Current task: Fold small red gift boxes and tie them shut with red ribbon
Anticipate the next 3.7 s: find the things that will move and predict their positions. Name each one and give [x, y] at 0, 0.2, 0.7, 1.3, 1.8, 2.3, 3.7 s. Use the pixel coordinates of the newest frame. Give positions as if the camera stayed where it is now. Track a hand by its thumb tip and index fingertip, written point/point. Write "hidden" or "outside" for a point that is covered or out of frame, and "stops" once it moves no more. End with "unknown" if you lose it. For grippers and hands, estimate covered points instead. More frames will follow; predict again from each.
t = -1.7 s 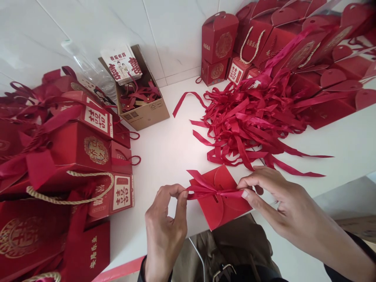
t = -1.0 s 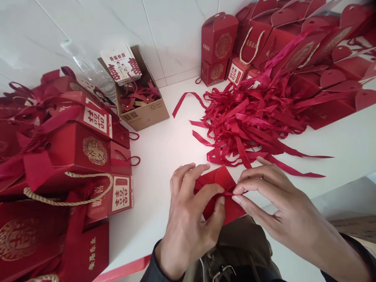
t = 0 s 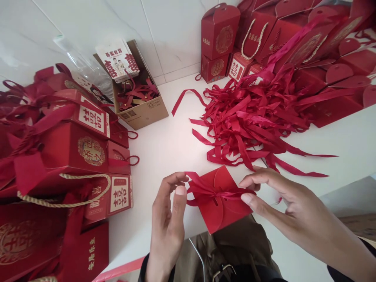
small red gift box: [220, 198] [220, 199] [220, 197] [219, 198] [222, 200] [225, 206] [212, 195]
red satin ribbon: [216, 194] [217, 194] [227, 194] [216, 193] [228, 200] [224, 204] [215, 189]
left hand: [181, 183]/[188, 179] [193, 185]/[191, 172] [209, 193]/[217, 195] [190, 191]/[191, 206] [213, 201]/[213, 212] [206, 188]/[208, 205] [193, 190]/[208, 191]
right hand: [244, 194]/[242, 189] [246, 193]/[242, 187] [246, 189]/[247, 196] [249, 191]/[246, 188] [239, 186]/[241, 193] [234, 184]/[238, 193] [236, 192]/[234, 197]

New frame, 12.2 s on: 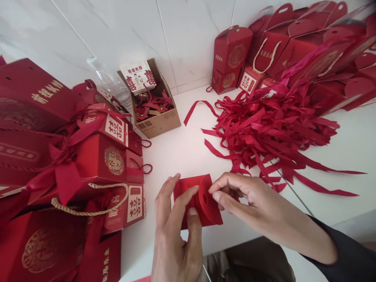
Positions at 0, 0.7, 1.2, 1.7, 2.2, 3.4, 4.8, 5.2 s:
small red gift box: [197, 201] [199, 202] [198, 207] [197, 209] [197, 209] [222, 206] [214, 202] [221, 201]
red satin ribbon: [220, 196] [212, 197] [204, 198] [185, 207] [186, 207] [219, 205] [208, 201] [218, 198]
left hand: [187, 209]/[198, 190] [199, 206]/[205, 203] [195, 211]/[183, 196] [176, 216]/[170, 201] [176, 216]/[170, 202] [173, 215]/[183, 218] [155, 200]/[158, 204] [179, 201]/[189, 197]
right hand: [213, 192]/[212, 201] [211, 196]/[208, 200] [203, 198]/[203, 206] [191, 199]/[190, 209] [195, 196]/[195, 206] [246, 197]/[236, 177] [265, 196]/[273, 201] [269, 187]/[256, 178]

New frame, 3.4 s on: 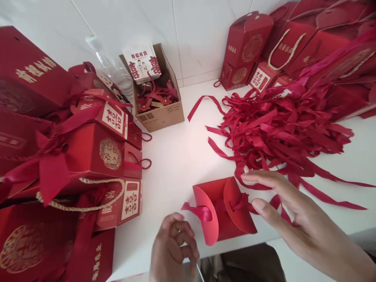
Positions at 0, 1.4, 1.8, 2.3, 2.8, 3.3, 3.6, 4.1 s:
small red gift box: [224, 209] [216, 205] [224, 205] [226, 206] [240, 209] [248, 216] [238, 210] [238, 209]
red satin ribbon: [220, 208] [209, 203] [221, 202] [224, 204] [232, 205] [244, 190] [235, 190] [223, 199]
left hand: [170, 215]/[181, 218] [152, 198]/[155, 202] [178, 202]/[189, 197] [190, 202]/[194, 199] [201, 202]/[206, 202] [258, 209]/[257, 202] [238, 190]/[250, 212] [222, 196]/[245, 187]
right hand: [251, 202]/[241, 180] [272, 203]/[281, 209] [277, 194]/[263, 182] [278, 203]/[272, 198] [277, 198]/[274, 191] [260, 210]/[240, 194] [259, 198]/[239, 176] [246, 190]/[225, 186]

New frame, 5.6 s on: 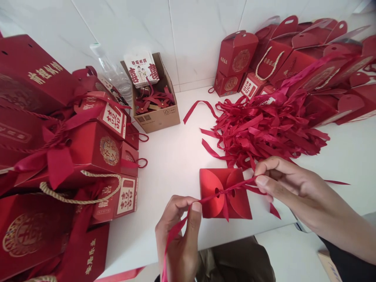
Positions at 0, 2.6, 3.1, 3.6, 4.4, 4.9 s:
small red gift box: [224, 193] hidden [209, 186] [212, 201] [213, 196] [211, 196]
red satin ribbon: [223, 192] hidden [205, 173] [203, 178] [207, 177] [207, 179]

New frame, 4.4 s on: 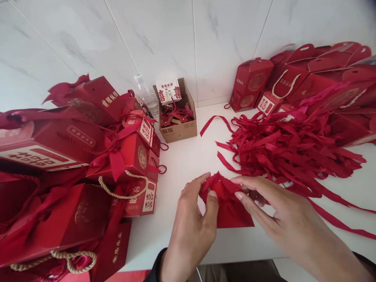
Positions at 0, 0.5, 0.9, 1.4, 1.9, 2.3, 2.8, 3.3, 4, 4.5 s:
red satin ribbon: [224, 186] [225, 188] [224, 202] [226, 203] [222, 202] [221, 202] [225, 202] [228, 203] stops
left hand: [212, 189]/[212, 175] [206, 190]/[209, 196] [193, 192]/[192, 201] [203, 198]/[204, 198] [213, 202]/[218, 206] [213, 202]/[218, 205] [214, 202]/[218, 203] [208, 198]/[213, 202] [217, 199]/[221, 200] [211, 193]/[211, 196]
right hand: [240, 193]/[232, 182] [241, 189]/[234, 177] [245, 197]/[241, 189] [254, 199]/[249, 187] [233, 203]/[230, 207] [233, 204]/[231, 208] [239, 206]/[239, 211] [246, 199]/[243, 200] [249, 210]/[240, 200] [244, 208]/[243, 209]

